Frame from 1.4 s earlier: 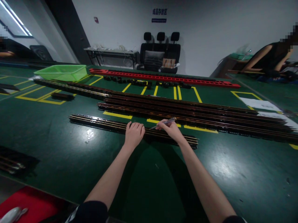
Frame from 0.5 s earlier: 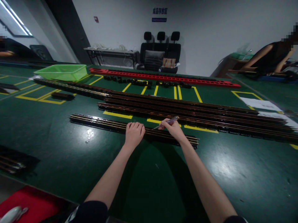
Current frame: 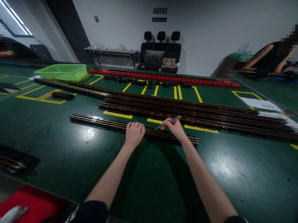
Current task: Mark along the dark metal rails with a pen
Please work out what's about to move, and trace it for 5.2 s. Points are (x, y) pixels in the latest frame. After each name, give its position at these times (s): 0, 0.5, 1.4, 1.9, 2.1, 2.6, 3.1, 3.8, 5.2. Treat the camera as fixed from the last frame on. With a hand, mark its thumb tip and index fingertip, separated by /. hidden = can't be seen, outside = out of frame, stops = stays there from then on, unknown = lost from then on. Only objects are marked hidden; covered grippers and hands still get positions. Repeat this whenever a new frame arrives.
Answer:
bundle of short dark metal rails: (134, 129) (134, 129) (133, 128) (130, 129) (130, 128) (127, 128) (126, 128) (126, 128) (119, 127)
left hand: (144, 126)/(144, 127) (143, 126)/(144, 127) (142, 126)/(143, 127) (139, 125)/(140, 127) (140, 125)/(140, 127) (137, 124)/(138, 126) (147, 128)/(146, 128) stops
right hand: (163, 121)/(162, 126) (166, 121)/(165, 125) (165, 120)/(165, 125) (165, 120)/(165, 125) (165, 120)/(165, 125) (162, 120)/(162, 125) (163, 121)/(163, 126) (169, 121)/(169, 125) (163, 121)/(163, 125)

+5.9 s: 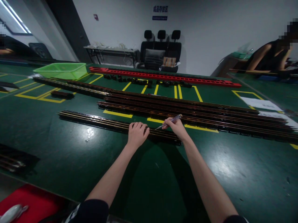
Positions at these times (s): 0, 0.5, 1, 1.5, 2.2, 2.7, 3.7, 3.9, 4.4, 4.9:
bundle of short dark metal rails: (119, 126) (116, 126) (116, 126) (112, 125) stops
left hand: (148, 127)/(147, 127) (144, 125)/(144, 127) (143, 125)/(142, 127) (140, 124)/(140, 126) (149, 128)/(149, 127) (150, 128)/(148, 127) (147, 126)/(145, 127) stops

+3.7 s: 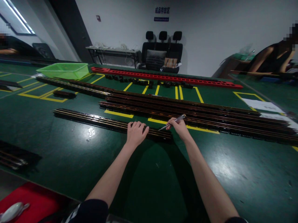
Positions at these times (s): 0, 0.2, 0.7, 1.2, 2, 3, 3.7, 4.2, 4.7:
bundle of short dark metal rails: (113, 125) (113, 125) (113, 125) (113, 124) (112, 124) (110, 124) (107, 123) stops
left hand: (148, 126)/(146, 127) (148, 126)/(146, 127) (148, 126)/(146, 127) (148, 126)/(145, 127) (147, 126)/(145, 127) (158, 134)/(155, 129) (155, 132)/(153, 128) stops

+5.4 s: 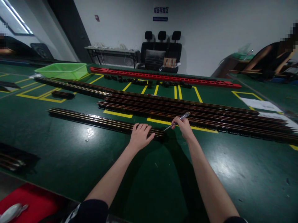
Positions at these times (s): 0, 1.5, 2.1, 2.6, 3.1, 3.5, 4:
bundle of short dark metal rails: (106, 123) (106, 124) (136, 127) (151, 128) (166, 128) (166, 125) (168, 126)
silver marking pen: (177, 121) (154, 132) (177, 133) (174, 131) (192, 130) (199, 128) (209, 136)
left hand: (154, 132)/(151, 128) (146, 132)/(144, 125) (146, 129)/(145, 123) (160, 131)/(158, 124) (159, 126)/(156, 117) (161, 124)/(158, 113) (157, 125)/(155, 115)
right hand: (173, 119)/(172, 124) (151, 134)/(151, 132) (173, 138)/(171, 133) (170, 134)/(170, 133) (187, 133)/(187, 130) (195, 132)/(195, 129) (201, 137)/(205, 132)

